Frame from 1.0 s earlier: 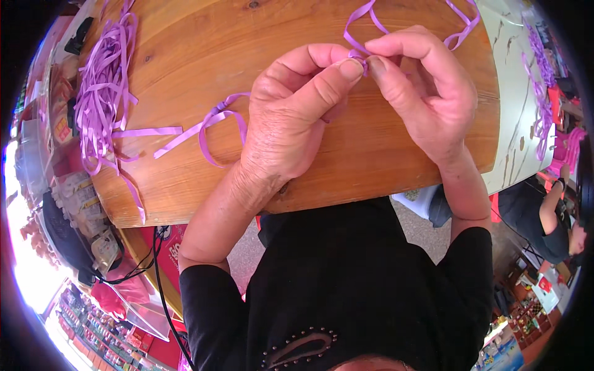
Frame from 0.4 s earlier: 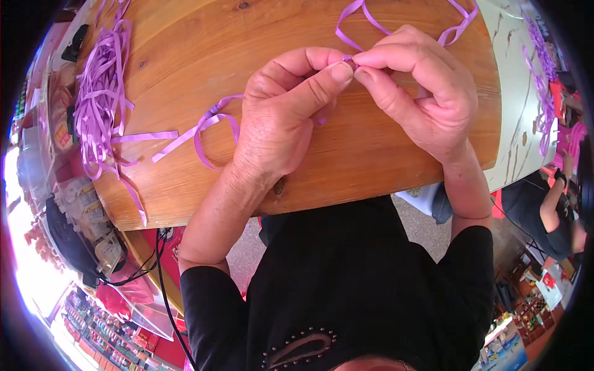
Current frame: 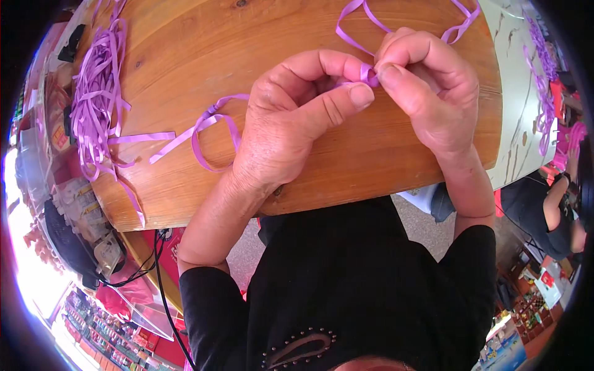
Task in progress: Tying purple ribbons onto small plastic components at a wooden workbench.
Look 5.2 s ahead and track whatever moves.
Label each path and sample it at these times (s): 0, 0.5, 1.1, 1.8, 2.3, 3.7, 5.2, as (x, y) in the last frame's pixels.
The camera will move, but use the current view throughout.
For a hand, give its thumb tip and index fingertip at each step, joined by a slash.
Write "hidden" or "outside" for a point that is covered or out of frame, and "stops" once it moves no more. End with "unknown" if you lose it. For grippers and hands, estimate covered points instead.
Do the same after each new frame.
long purple ribbon: (368, 75) (366, 66) (355, 68) (346, 50) (270, 157) (315, 60) (353, 86)
left hand: (361, 94)/(360, 70) (353, 85)/(355, 70) (341, 80)/(338, 74) (309, 62)/(319, 47) unknown
right hand: (385, 77)/(385, 73) (396, 60)/(380, 43) (372, 72)/(371, 55) (347, 92)/(337, 55) (356, 139)/(344, 121) (410, 81)/(402, 67) (378, 100)/(374, 88)

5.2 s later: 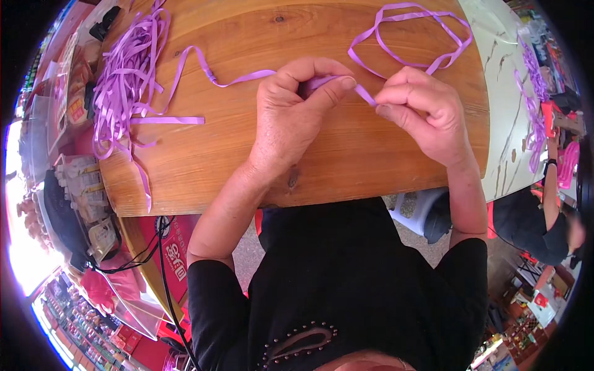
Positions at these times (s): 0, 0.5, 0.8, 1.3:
long purple ribbon: (366, 95) (365, 73) (355, 76) (362, 83)
left hand: (349, 84)/(348, 78) (349, 88)/(349, 81) (359, 95)/(357, 86) (358, 95)/(359, 90)
right hand: (383, 108)/(381, 98) (378, 92)/(361, 65) (370, 90)/(356, 69) (365, 101)/(357, 74)

